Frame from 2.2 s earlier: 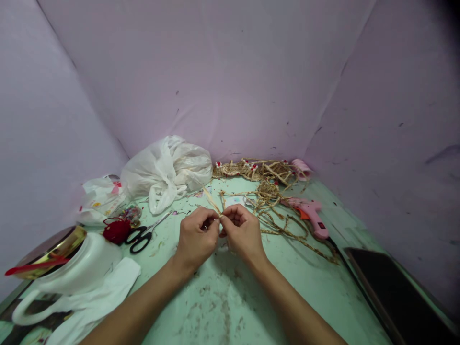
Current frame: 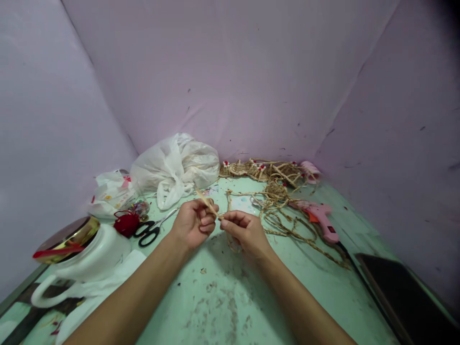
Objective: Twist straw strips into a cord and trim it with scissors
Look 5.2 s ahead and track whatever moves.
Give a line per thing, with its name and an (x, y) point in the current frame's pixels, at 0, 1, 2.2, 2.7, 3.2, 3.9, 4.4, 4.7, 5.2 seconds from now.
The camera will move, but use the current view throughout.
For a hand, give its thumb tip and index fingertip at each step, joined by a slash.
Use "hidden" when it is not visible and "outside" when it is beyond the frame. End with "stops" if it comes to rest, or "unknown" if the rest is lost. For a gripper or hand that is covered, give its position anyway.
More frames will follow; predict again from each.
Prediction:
twisted straw cord: (218, 217) (208, 225) (237, 232) (241, 229) (239, 228) (251, 248) (253, 249) (254, 251) (243, 279)
left hand: (210, 203)/(208, 205) (203, 204)/(198, 209) (206, 216)/(212, 218) (207, 217)/(213, 218) (207, 218)/(212, 219) (207, 214)/(212, 214) (208, 214)/(212, 213) (205, 210)/(209, 212) (220, 272)/(224, 283)
right hand: (220, 223)/(222, 221) (212, 234)/(214, 241) (227, 192)/(233, 198) (227, 190)/(229, 192) (214, 195)/(213, 196) (325, 230)/(309, 218) (350, 246)/(331, 237) (314, 235)/(306, 228) (237, 275)/(245, 294)

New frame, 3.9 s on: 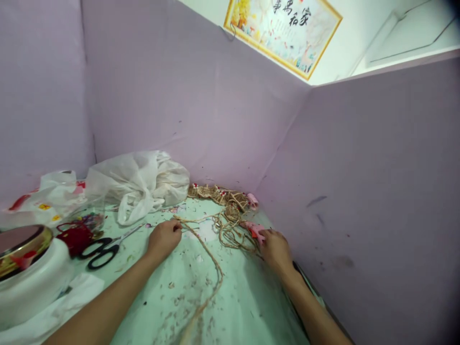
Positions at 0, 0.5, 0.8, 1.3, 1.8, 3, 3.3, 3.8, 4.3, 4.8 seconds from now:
twisted straw cord: (214, 261) (215, 262) (216, 263) (214, 280) (185, 311) (213, 273) (211, 274) (212, 272) (212, 268) (212, 263)
black-handled scissors: (113, 244) (113, 244) (113, 244) (113, 244) (113, 244) (106, 246) (104, 246) (130, 221) (207, 298) (207, 293)
left hand: (177, 230)/(181, 231) (179, 230)/(181, 230) (178, 226)/(180, 228) (197, 276)/(196, 290) (187, 263)/(178, 270) (88, 260)/(102, 253) (84, 266)/(94, 257) (116, 246)/(126, 234) (198, 341)/(203, 318) (219, 315)/(205, 307)
right hand: (263, 241)/(254, 234) (275, 252)/(265, 248) (258, 244)/(253, 240) (211, 277)/(214, 294) (194, 320)/(181, 337) (211, 284)/(205, 280) (209, 286)/(203, 283) (207, 285)/(204, 281) (208, 289)/(206, 274) (211, 284)/(206, 270)

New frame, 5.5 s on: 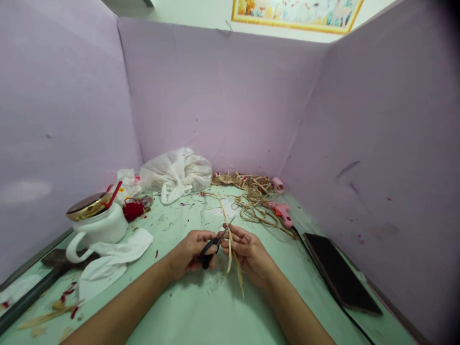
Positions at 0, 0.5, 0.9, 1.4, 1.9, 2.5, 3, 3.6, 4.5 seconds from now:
twisted straw cord: (228, 228) (223, 244) (216, 253) (224, 243) (232, 232) (231, 234) (231, 238) (233, 236) (226, 247)
black-handled scissors: (217, 241) (198, 226) (199, 228) (200, 227) (213, 240) (214, 239) (214, 243) (208, 227) (209, 235)
left hand: (219, 247)/(221, 249) (210, 232)/(202, 223) (213, 235)/(203, 224) (211, 235)/(208, 229) (206, 253)/(219, 232) (203, 249)/(218, 229) (203, 251)/(220, 235) (205, 240)/(213, 230) (220, 242)/(215, 227)
right hand: (227, 245)/(225, 227) (227, 264)/(218, 245) (218, 260)/(214, 256) (224, 249)/(221, 246) (235, 241)/(231, 236) (235, 244)/(230, 237) (234, 246)/(228, 241) (235, 242)/(231, 239) (230, 260)/(225, 252)

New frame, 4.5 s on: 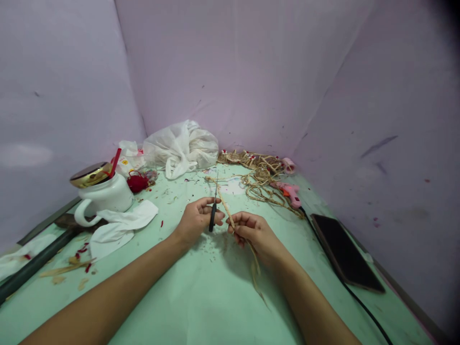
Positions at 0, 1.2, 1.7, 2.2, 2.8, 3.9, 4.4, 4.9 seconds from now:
twisted straw cord: (231, 220) (239, 214) (237, 218) (243, 213) (242, 211) (241, 213) (238, 215) (238, 218)
black-handled scissors: (214, 206) (220, 218) (219, 219) (217, 207) (218, 213) (218, 211) (218, 214) (218, 215)
left hand: (225, 215)/(220, 202) (212, 230)/(224, 211) (207, 229)/(223, 212) (209, 221)/(221, 212) (208, 224)/(222, 205) (210, 224)/(220, 205) (208, 225)/(222, 205) (205, 226)/(222, 206)
right hand: (234, 233)/(230, 225) (238, 217)/(239, 217) (237, 219)/(236, 220) (241, 216)/(241, 214) (242, 215)/(237, 209) (240, 216)/(238, 210) (238, 219)/(232, 213) (238, 221)/(232, 214)

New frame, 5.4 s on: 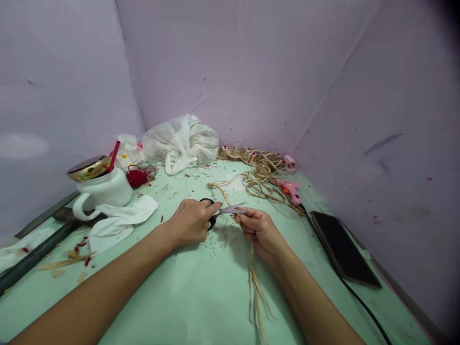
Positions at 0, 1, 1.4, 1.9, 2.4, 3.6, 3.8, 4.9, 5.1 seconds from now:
black-handled scissors: (217, 212) (215, 199) (219, 210) (219, 214) (217, 215) (217, 211) stops
left hand: (204, 221)/(221, 207) (209, 213)/(218, 204) (208, 221)/(223, 202) (206, 226)/(224, 206) (202, 224)/(221, 214) (206, 222)/(222, 204) (205, 222)/(221, 205) (204, 219)/(218, 201) (206, 222)/(221, 202)

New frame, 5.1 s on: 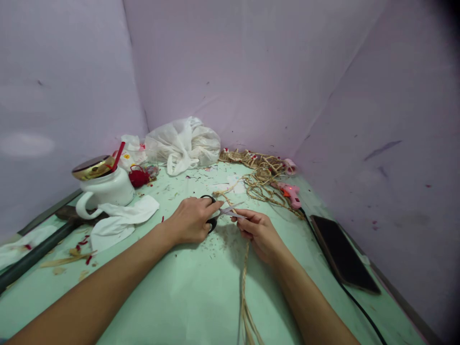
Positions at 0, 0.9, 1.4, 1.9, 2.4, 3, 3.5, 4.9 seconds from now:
twisted straw cord: (240, 218) (238, 224) (242, 210) (247, 210) (249, 210) (247, 210) (247, 211) (257, 229)
left hand: (207, 223)/(222, 204) (203, 223)/(221, 211) (203, 216)/(217, 200) (204, 222)/(217, 209) (203, 222)/(217, 210) (201, 220)/(216, 212) (203, 217)/(215, 210) (205, 220)/(216, 208)
right hand: (237, 221)/(231, 213) (235, 223)/(231, 221) (241, 214)/(240, 213) (251, 214)/(248, 219) (252, 212)/(249, 220) (251, 213)/(245, 220) (249, 214)/(245, 215) (246, 209)/(245, 207)

